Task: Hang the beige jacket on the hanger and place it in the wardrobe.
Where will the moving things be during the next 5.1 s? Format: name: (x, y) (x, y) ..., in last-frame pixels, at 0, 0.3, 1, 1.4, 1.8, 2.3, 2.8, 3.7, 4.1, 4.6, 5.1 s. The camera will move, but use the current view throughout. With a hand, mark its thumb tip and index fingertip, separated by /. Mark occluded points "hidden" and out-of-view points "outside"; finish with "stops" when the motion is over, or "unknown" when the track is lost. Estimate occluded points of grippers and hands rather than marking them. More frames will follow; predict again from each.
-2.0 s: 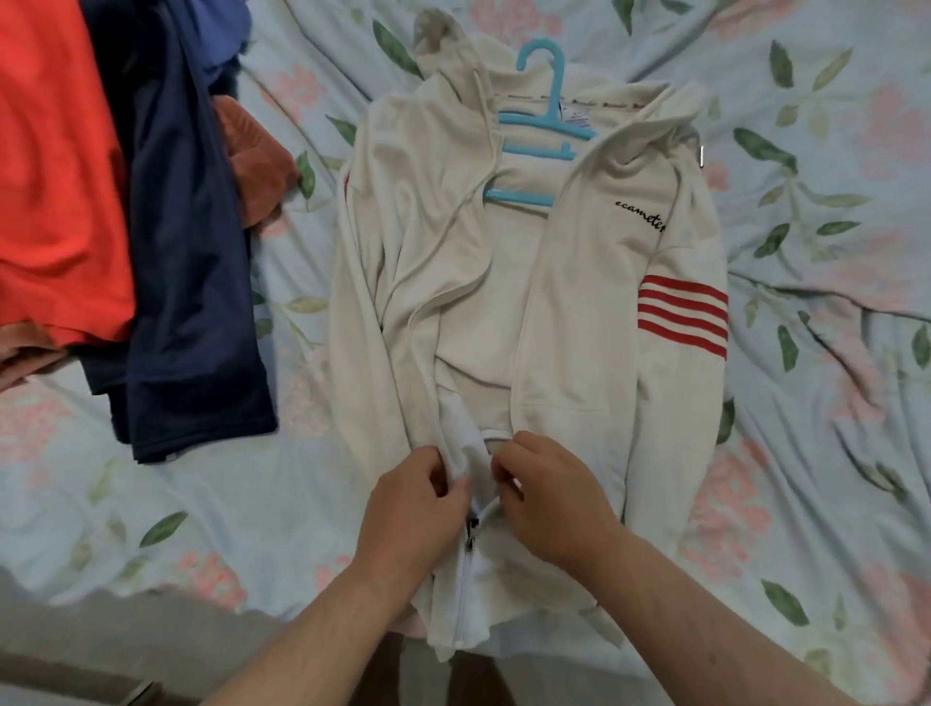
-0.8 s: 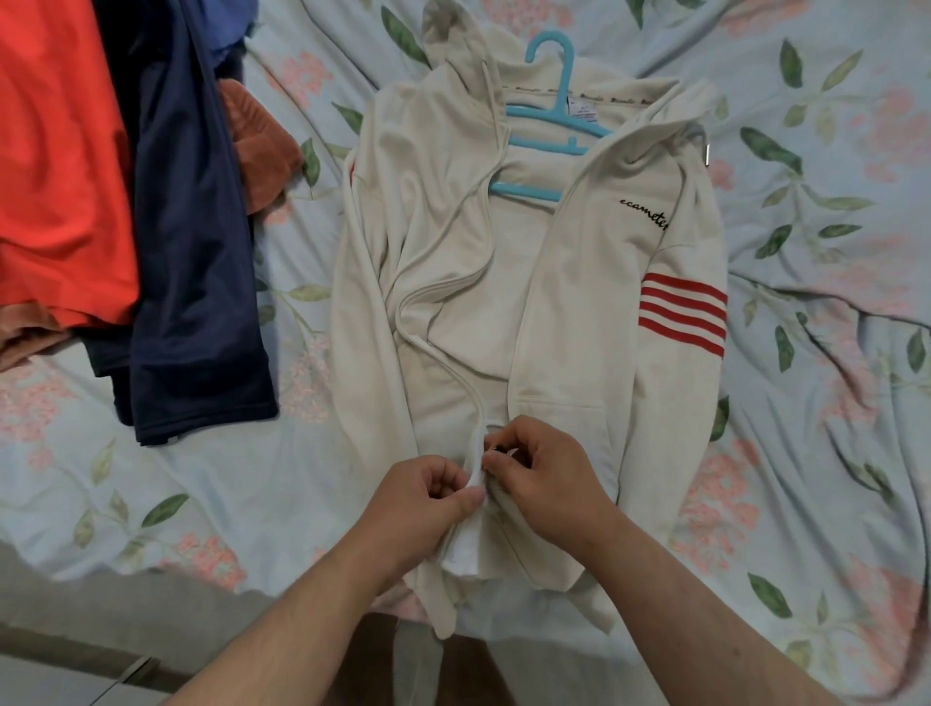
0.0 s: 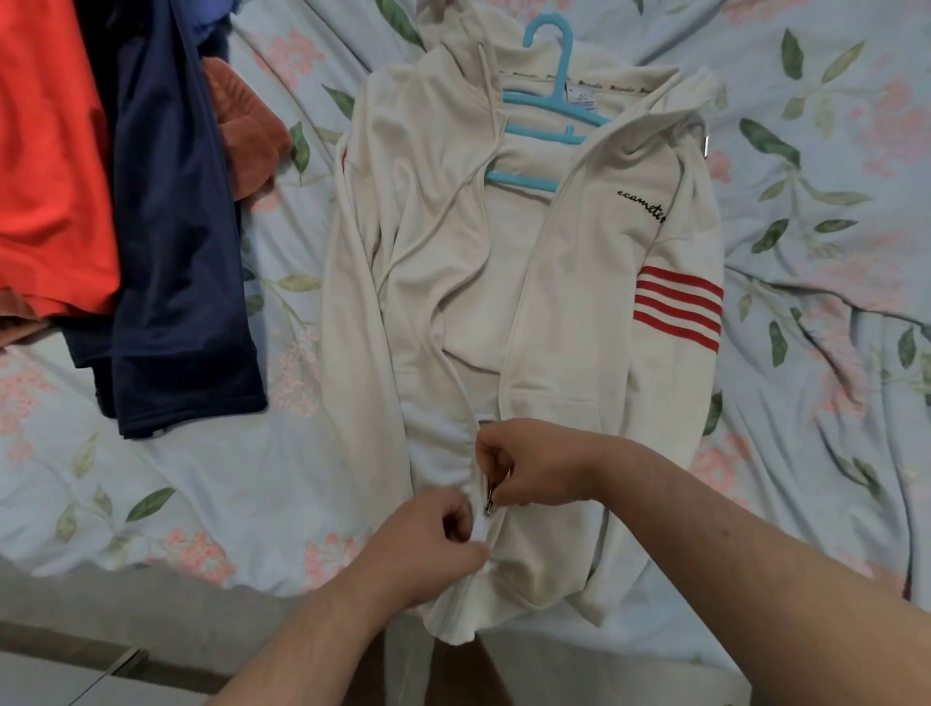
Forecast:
beige zip jacket with red sleeve stripes: (521, 313) (522, 315) (525, 318) (522, 317) (516, 332) (518, 297) (515, 248) (523, 194) (532, 196) (535, 183) outside
light blue plastic hanger: (556, 99) (556, 99) (556, 99) (556, 99) (556, 99) (556, 99) (556, 99) (556, 99) (556, 99) (559, 76) outside
left hand: (489, 551)/(465, 541) (486, 514)/(469, 517) (495, 501)/(477, 499) (502, 503)/(475, 507) (481, 536)/(447, 536) (527, 329)/(458, 257) (460, 309)/(452, 314) (517, 211)/(496, 166) (539, 192)/(505, 155) (531, 86)/(510, 51) outside
right hand: (497, 496)/(493, 478) (482, 494)/(487, 481) (484, 482)/(496, 470) (500, 483)/(525, 469) (501, 341)/(517, 345) (512, 285)/(523, 290) (555, 103)/(564, 108) (561, 53)/(562, 47) (582, 68)/(577, 95) (573, 52)/(580, 69) outside

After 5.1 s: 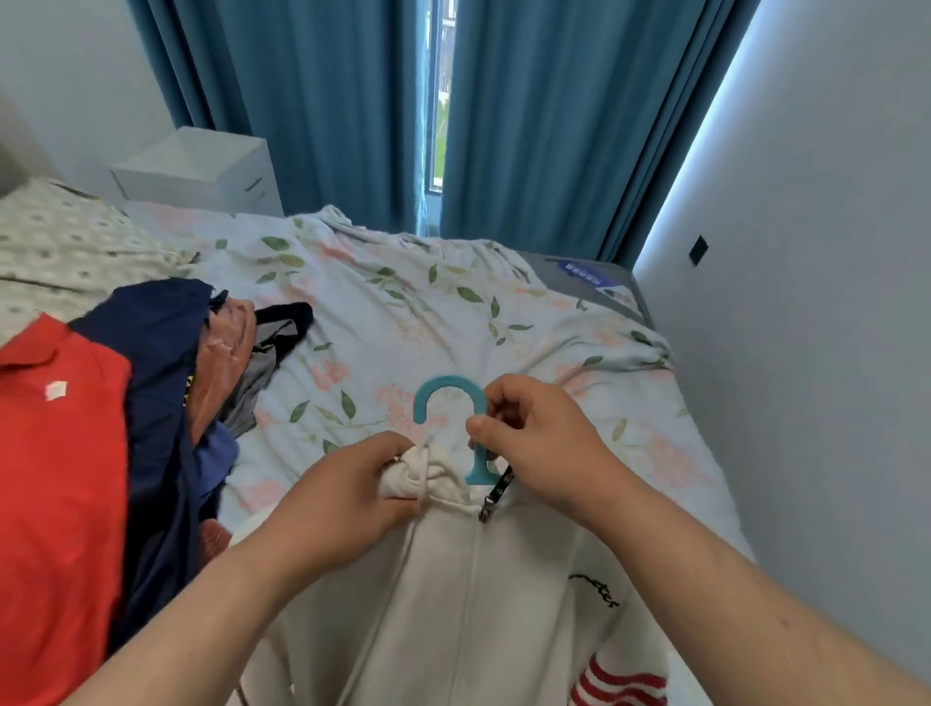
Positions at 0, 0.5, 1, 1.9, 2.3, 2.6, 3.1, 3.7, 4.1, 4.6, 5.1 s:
light blue plastic hanger: (477, 444) outside hidden hidden hidden hidden hidden hidden hidden hidden hidden

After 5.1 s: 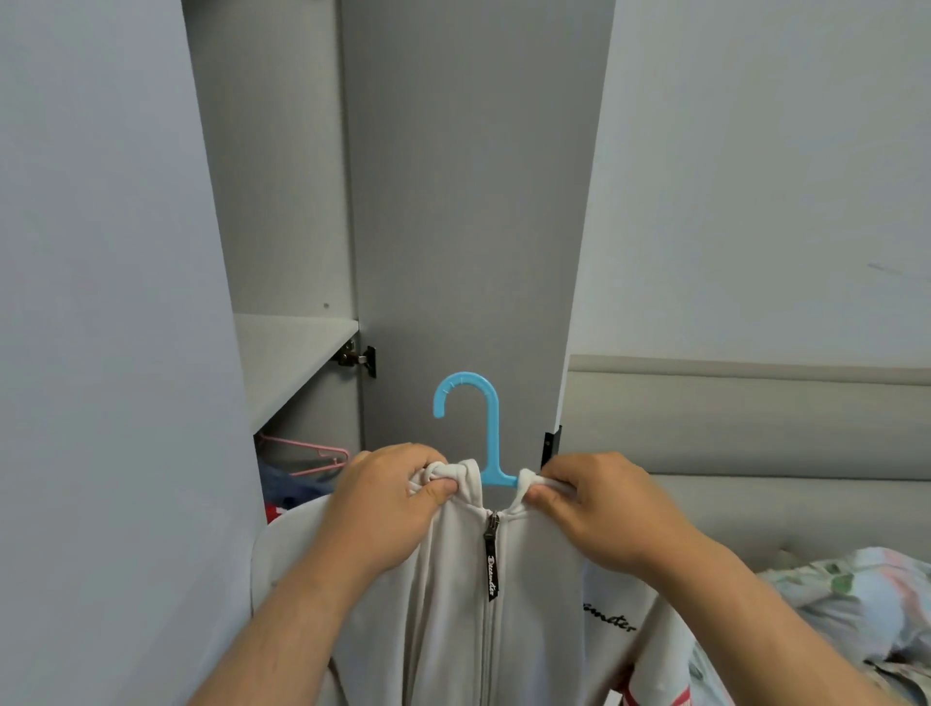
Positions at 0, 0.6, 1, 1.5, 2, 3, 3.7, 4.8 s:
beige zip jacket with red sleeve stripes: (473, 611) (433, 550) (397, 563) (380, 559) (346, 557) (294, 577) (274, 521) (253, 520)
light blue plastic hanger: (493, 466) (453, 445) (408, 461) (376, 463) (352, 498) (287, 514) (280, 473) (258, 476)
left hand: (450, 479)/(444, 484) (422, 460)/(416, 465) (384, 466)/(379, 480) (346, 478)/(343, 487) (334, 502)/(325, 514) (296, 535)/(297, 541) (214, 453)/(188, 441) (163, 447)/(114, 425)
right hand: (527, 486)/(571, 505) (481, 464)/(499, 469) (438, 464)/(439, 469) (401, 465)/(403, 468) (375, 505)/(378, 496) (365, 522)/(359, 512) (335, 478)/(335, 477) (328, 478)/(323, 473)

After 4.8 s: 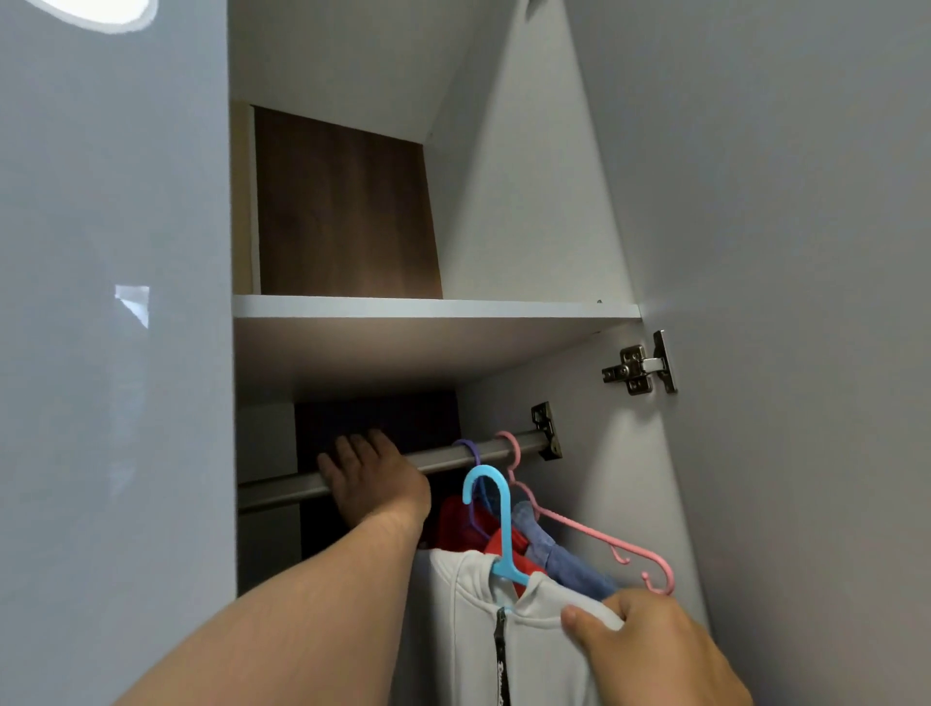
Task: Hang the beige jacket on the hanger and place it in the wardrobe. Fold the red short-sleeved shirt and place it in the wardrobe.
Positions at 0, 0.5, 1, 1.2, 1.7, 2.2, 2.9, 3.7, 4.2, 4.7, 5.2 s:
beige zip jacket with red sleeve stripes: (502, 640) (499, 616) (493, 623) (482, 631) (472, 653) (473, 666) outside outside outside outside hidden
light blue plastic hanger: (506, 556) (481, 498) (444, 500) (440, 509) (439, 512) (440, 505) (440, 505) (440, 505) (440, 505) (440, 505) hidden
left hand: (398, 462)/(369, 428) (402, 454)/(397, 459) (401, 453)/(396, 456) (401, 453)/(397, 456) (400, 482)/(387, 444) (461, 529)/(458, 517) outside outside outside outside unknown
right hand: (573, 577)/(584, 577) (544, 529)/(540, 559) (504, 540)/(502, 536) (506, 571)/(495, 570) (522, 602)/(525, 550) (568, 614)/(553, 571) outside outside outside outside unknown

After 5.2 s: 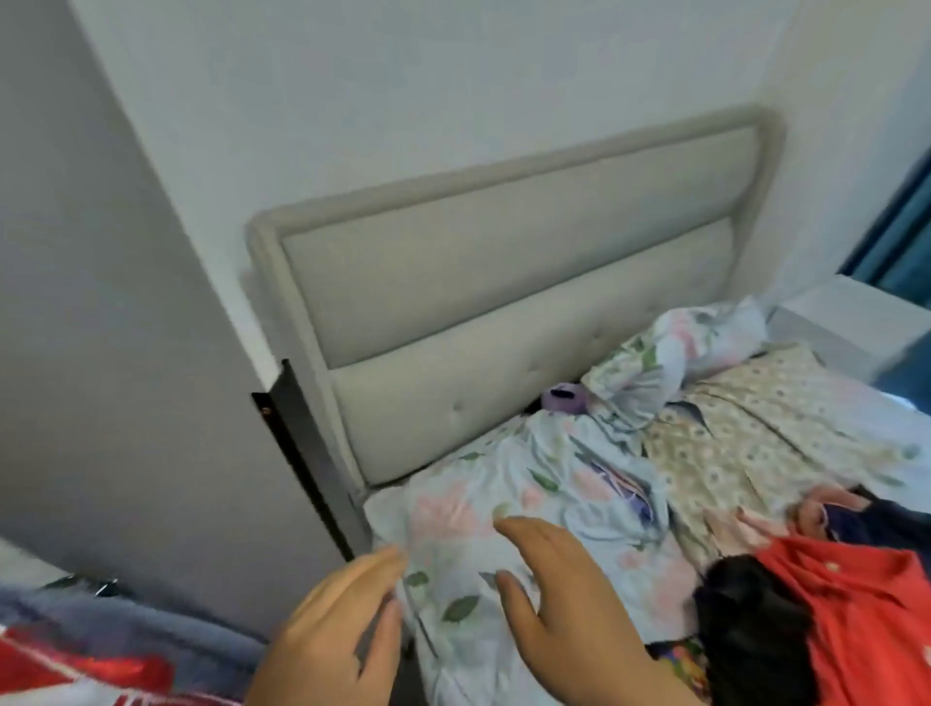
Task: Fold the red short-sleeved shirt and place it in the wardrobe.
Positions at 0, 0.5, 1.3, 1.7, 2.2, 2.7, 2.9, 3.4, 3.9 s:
red short-sleeved polo shirt: (858, 626) (858, 626) (858, 626) (858, 626) outside outside outside outside hidden
left hand: (407, 607)/(423, 567) (677, 563)/(713, 550) (814, 588)/(846, 586) (847, 599)/(867, 596) (814, 585)/(824, 570) (803, 583)/(838, 582) (839, 580)/(856, 577) outside unknown
right hand: (493, 564)/(486, 508) (817, 675)/(840, 627) outside outside outside outside outside outside unknown

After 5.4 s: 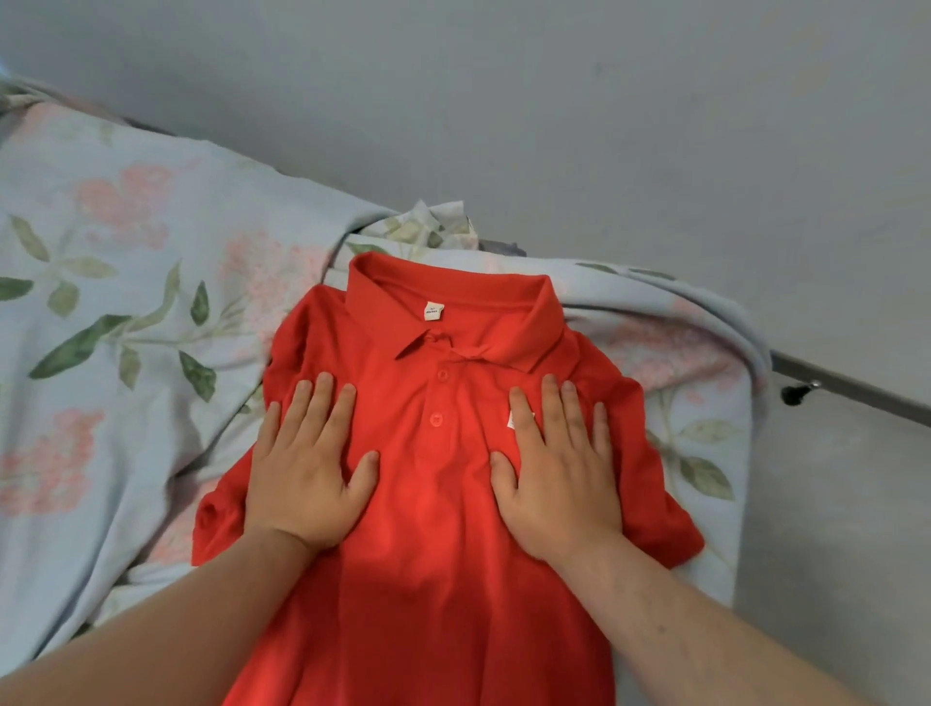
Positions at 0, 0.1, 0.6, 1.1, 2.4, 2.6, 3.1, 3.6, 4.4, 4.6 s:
red short-sleeved polo shirt: (436, 509) (435, 505) (430, 499) (400, 500) (407, 490) (399, 494) (403, 490) (401, 502) (409, 468) (410, 468)
left hand: (370, 452)/(347, 392) (369, 453)/(345, 394) (371, 451)/(346, 390) (610, 598)/(601, 472) (607, 698)/(641, 548) outside/(637, 557) outside/(638, 553) outside/(635, 591) (646, 549)/(674, 495) (661, 588)/(701, 493)
right hand: (500, 457)/(522, 394) (498, 456)/(520, 396) (545, 447)/(553, 413) (634, 556)/(643, 568) (731, 570)/(747, 528) (728, 542)/(741, 595) (715, 588)/(724, 563) (722, 537)/(728, 536) (705, 541)/(713, 530) (753, 546)/(744, 510)

